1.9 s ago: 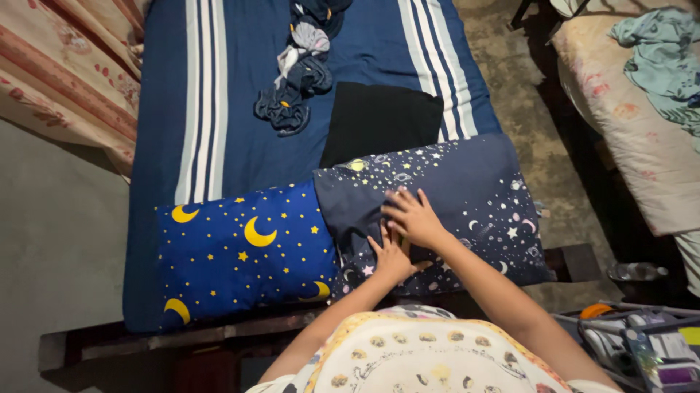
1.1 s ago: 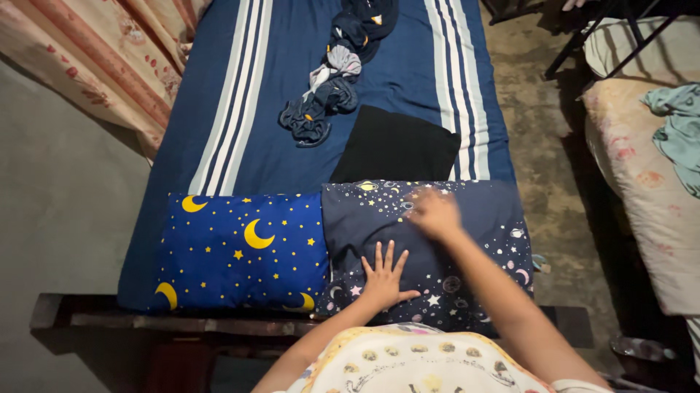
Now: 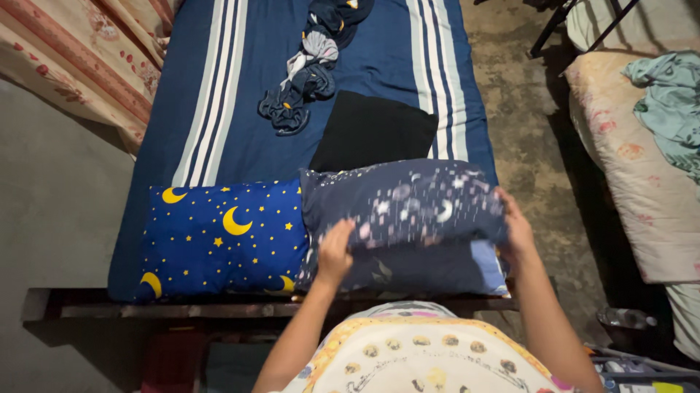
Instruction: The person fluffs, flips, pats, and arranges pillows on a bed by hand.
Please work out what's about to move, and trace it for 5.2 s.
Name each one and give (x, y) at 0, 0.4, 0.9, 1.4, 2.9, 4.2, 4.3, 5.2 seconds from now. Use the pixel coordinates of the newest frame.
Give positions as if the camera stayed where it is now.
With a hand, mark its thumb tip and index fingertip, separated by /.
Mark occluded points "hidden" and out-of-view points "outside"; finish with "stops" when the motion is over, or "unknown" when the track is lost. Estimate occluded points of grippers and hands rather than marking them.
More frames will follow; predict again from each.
navy space-print pillow: (405, 205) (419, 201) (402, 184) (423, 223) (409, 228) (409, 228) (407, 230) (405, 222)
left hand: (342, 246)/(352, 221) (330, 219)/(342, 197) (300, 157)/(295, 143) (340, 226)/(326, 225) (376, 246)/(366, 224) (352, 245)/(334, 230) (332, 243)/(304, 238) (340, 251)/(317, 237)
right hand: (495, 214)/(495, 190) (503, 190)/(501, 173) (497, 200)/(495, 189) (506, 217)/(497, 222) (381, 235)/(379, 215) (499, 218)/(509, 227) (496, 232)/(496, 237) (494, 235)/(509, 227)

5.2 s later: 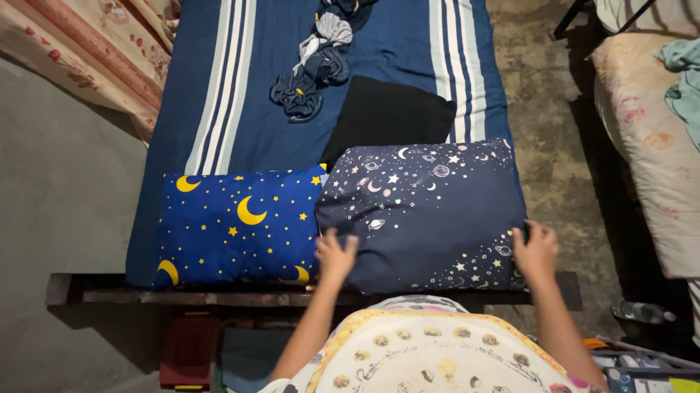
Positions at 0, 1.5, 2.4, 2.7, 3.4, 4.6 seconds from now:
navy space-print pillow: (420, 216) (371, 193) stops
black square cushion: (392, 117) (392, 117) (396, 103) (369, 55) (468, 137) (459, 237)
left hand: (354, 244)/(331, 229) (373, 181)/(374, 173) (361, 125)/(355, 127) (354, 95)/(341, 84) (396, 229)/(387, 207) (384, 195)/(390, 186)
right hand: (513, 233)/(530, 225) (412, 172)/(419, 156) (408, 133)/(414, 135) (416, 102)/(418, 92) (460, 135)/(442, 125) (574, 206)/(554, 199)

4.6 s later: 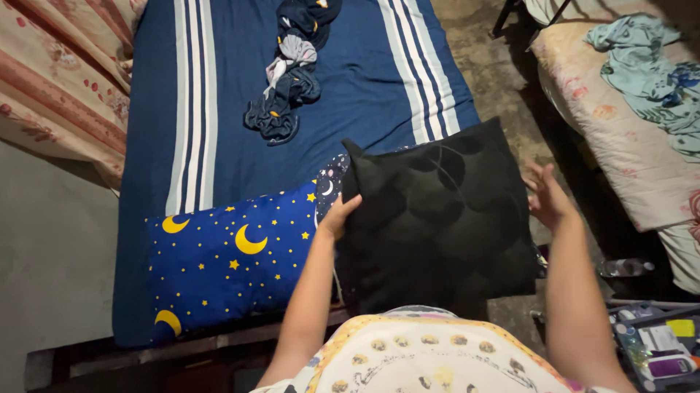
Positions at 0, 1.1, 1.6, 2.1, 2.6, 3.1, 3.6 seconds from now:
black square cushion: (437, 224) (425, 232) (438, 218) (438, 223) (439, 223) (446, 218) (447, 216)
left hand: (360, 197)/(365, 188) (345, 188)/(334, 188) (354, 196)/(354, 200) (358, 194)/(361, 193) (366, 208)/(364, 208) (371, 215)/(365, 215) (384, 254)/(368, 243)
right hand: (535, 176)/(518, 173) (501, 178)/(508, 174) (396, 152)/(399, 140) (384, 160)/(383, 167) (407, 169)/(398, 160) (422, 143)/(418, 142) (426, 140)/(428, 134)

